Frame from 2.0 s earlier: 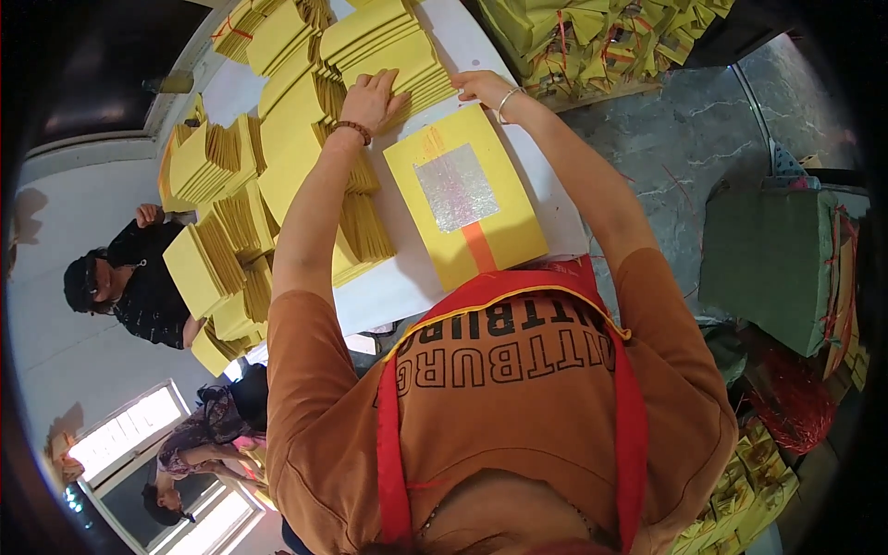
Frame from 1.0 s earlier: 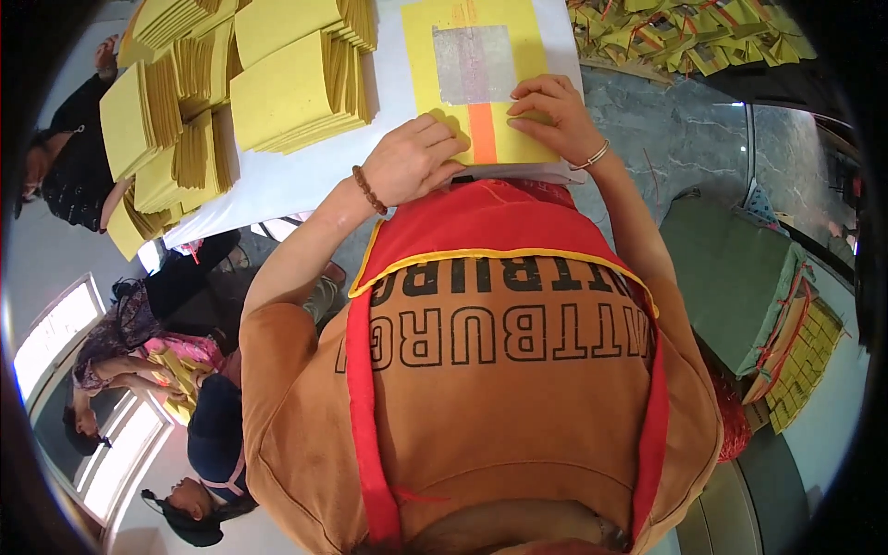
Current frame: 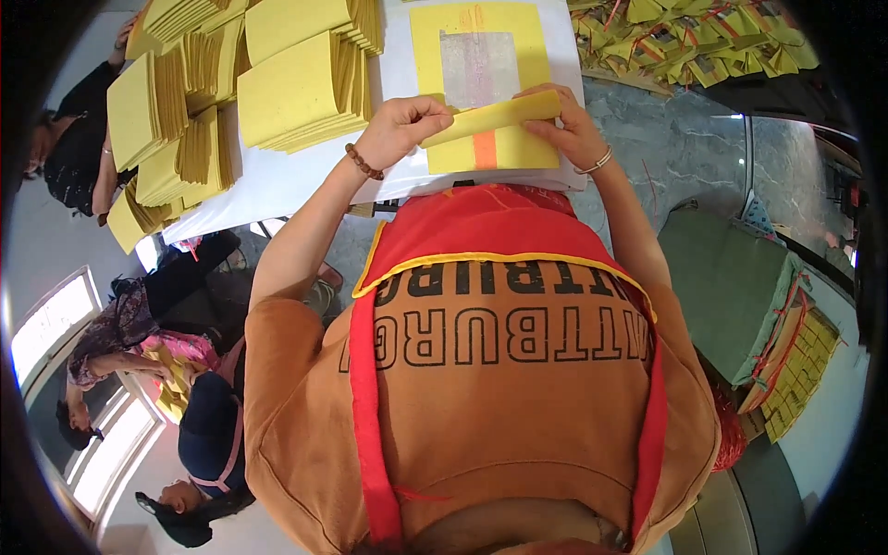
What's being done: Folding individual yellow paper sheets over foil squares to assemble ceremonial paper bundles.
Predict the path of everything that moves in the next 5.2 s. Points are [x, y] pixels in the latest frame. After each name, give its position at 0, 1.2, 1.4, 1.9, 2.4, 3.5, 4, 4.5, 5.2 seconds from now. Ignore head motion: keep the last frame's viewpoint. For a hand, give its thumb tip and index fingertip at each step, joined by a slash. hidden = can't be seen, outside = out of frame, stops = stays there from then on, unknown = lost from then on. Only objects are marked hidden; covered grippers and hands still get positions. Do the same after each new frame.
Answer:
yellow paper sheet with foil square: [481, 89] [489, 101] [489, 103] [489, 103] [487, 104] [491, 106] [477, 97] outside outside
left hand: [446, 122]/[448, 125] [434, 108]/[434, 117] [435, 106]/[433, 113] [430, 100]/[408, 87] [508, 126]/[504, 79] [486, 145]/[484, 81] [469, 117]/[485, 76] outside [445, 1]/outside
right hand: [529, 126]/[521, 108] [534, 109]/[537, 85] [528, 110]/[535, 77] [529, 111]/[536, 84] [528, 114]/[537, 82] [480, 129]/[488, 79] [542, 67]/[527, 33] outside outside

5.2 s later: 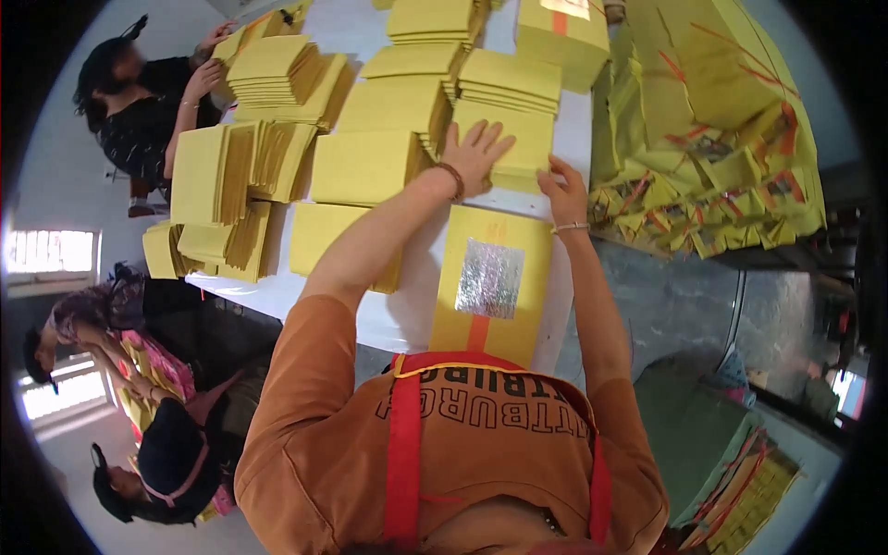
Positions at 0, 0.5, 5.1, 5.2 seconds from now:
left hand: [484, 180]/[510, 138] [487, 179]/[513, 141] [448, 307]/[437, 273] [448, 305]/[437, 271]
right hand: [538, 173]/[548, 157] [545, 176]/[543, 165] [542, 288]/[556, 255] [541, 288]/[556, 254]

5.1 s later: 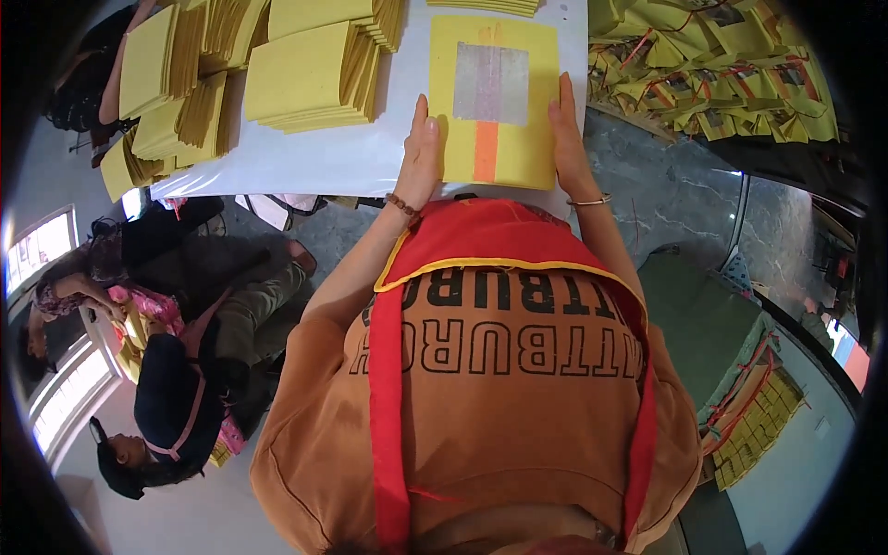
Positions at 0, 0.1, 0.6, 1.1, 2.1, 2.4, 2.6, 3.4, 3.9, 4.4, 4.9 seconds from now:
left hand: [436, 125]/[421, 99] [435, 122]/[421, 98] [433, 128]/[423, 106] [435, 126]/[427, 101] [457, 183]/[468, 155] [460, 179]/[472, 153] [459, 171]/[469, 150] [456, 180]/[465, 156] [453, 155]/[458, 143] [446, 140]/[446, 134] [460, 173]/[480, 150]
right hand: [550, 103]/[561, 75] [548, 103]/[561, 75] [547, 108]/[556, 79] [558, 115]/[557, 83] [524, 147]/[519, 136] [524, 142]/[521, 132] [529, 138]/[525, 126] [554, 123]/[531, 117] [554, 132]/[532, 123] [532, 141]/[530, 113] [536, 143]/[529, 119]

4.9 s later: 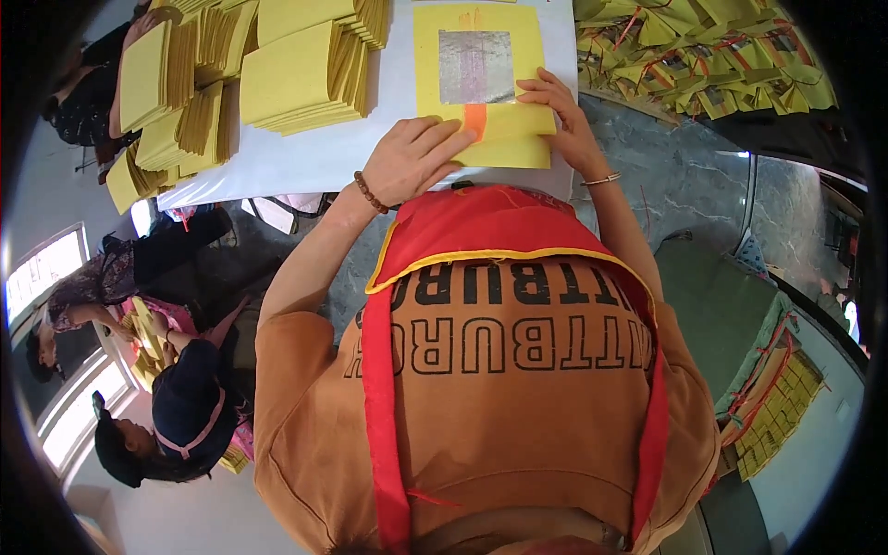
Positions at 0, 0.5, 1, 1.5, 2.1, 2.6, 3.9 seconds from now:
left hand: [453, 159]/[470, 133] [451, 165]/[473, 133] [443, 137]/[443, 131] [438, 136]/[440, 136] [440, 142]/[440, 141] [441, 145]/[441, 142] [452, 168]/[481, 151]
right hand: [529, 125]/[520, 101] [533, 120]/[523, 97] [547, 105]/[526, 87] [559, 97]/[527, 88] [559, 97]/[524, 88] [552, 100]/[524, 89] [534, 122]/[522, 91]

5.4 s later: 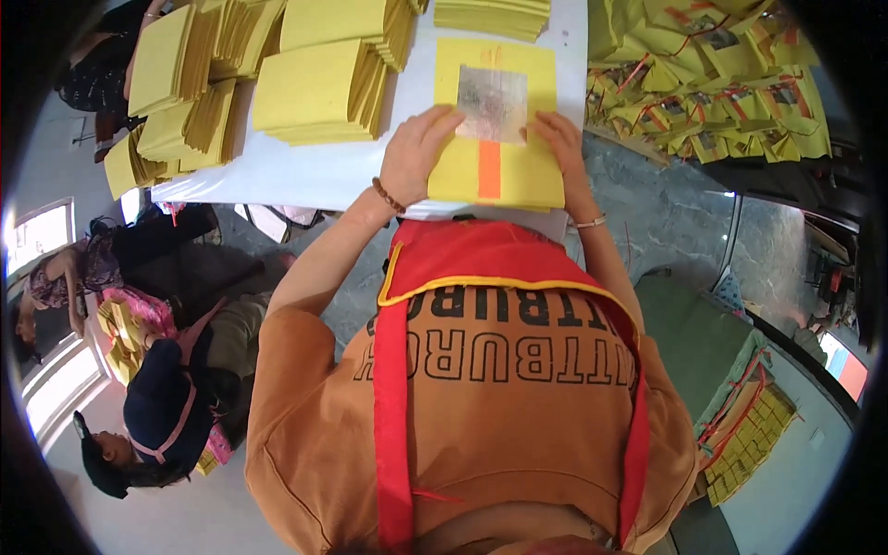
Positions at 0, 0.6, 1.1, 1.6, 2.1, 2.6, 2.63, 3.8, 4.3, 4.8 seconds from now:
yellow paper sheet with foil square: [493, 118] [491, 147] [500, 116] [492, 101] [495, 98] [491, 92] [492, 89] [497, 96] [491, 100] [499, 96]
left hand: [456, 157]/[458, 112] [452, 176]/[459, 156] [467, 127]/[455, 113] [452, 103]/[447, 93] [445, 106]/[426, 77] [444, 102]/[420, 77] [444, 100]/[420, 73] [496, 117]/[498, 78] [492, 139]/[495, 81] [513, 145]/[515, 112]
right hand: [528, 158]/[528, 126] [532, 176]/[532, 171] [535, 145]/[540, 121] [535, 130]/[538, 111] [535, 122]/[538, 103] [532, 118]/[535, 101] [533, 116]/[536, 98] [494, 128]/[505, 88] [499, 132]/[503, 89] [541, 113]/[526, 84]

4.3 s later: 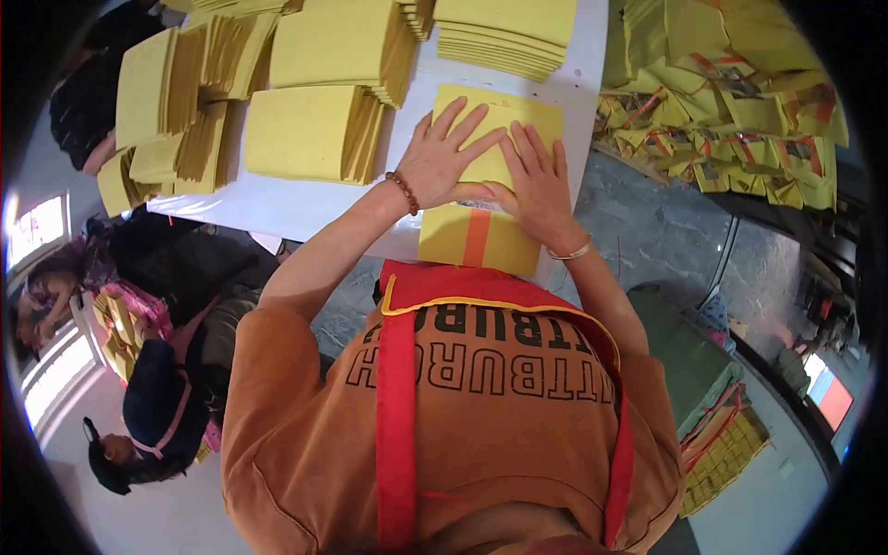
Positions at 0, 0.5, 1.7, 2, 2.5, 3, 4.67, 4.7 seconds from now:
yellow paper sheet with foil square: [494, 150] [503, 144] [321, 199] [314, 197] [312, 202] [329, 205] [317, 208] [317, 208]
left hand: [491, 191]/[500, 130] [511, 195]/[517, 163] [328, 222]/[339, 197] [320, 219]/[332, 195] [320, 225]/[333, 204] [353, 237]/[346, 205] [377, 211]/[356, 188] [377, 210]/[356, 188]
right hand: [498, 185]/[508, 139] [544, 167]/[533, 133] [343, 126]/[376, 95] [338, 119]/[373, 95] [313, 171]/[283, 140] [329, 169]/[294, 146] [331, 177]/[296, 154] [330, 177]/[296, 154]

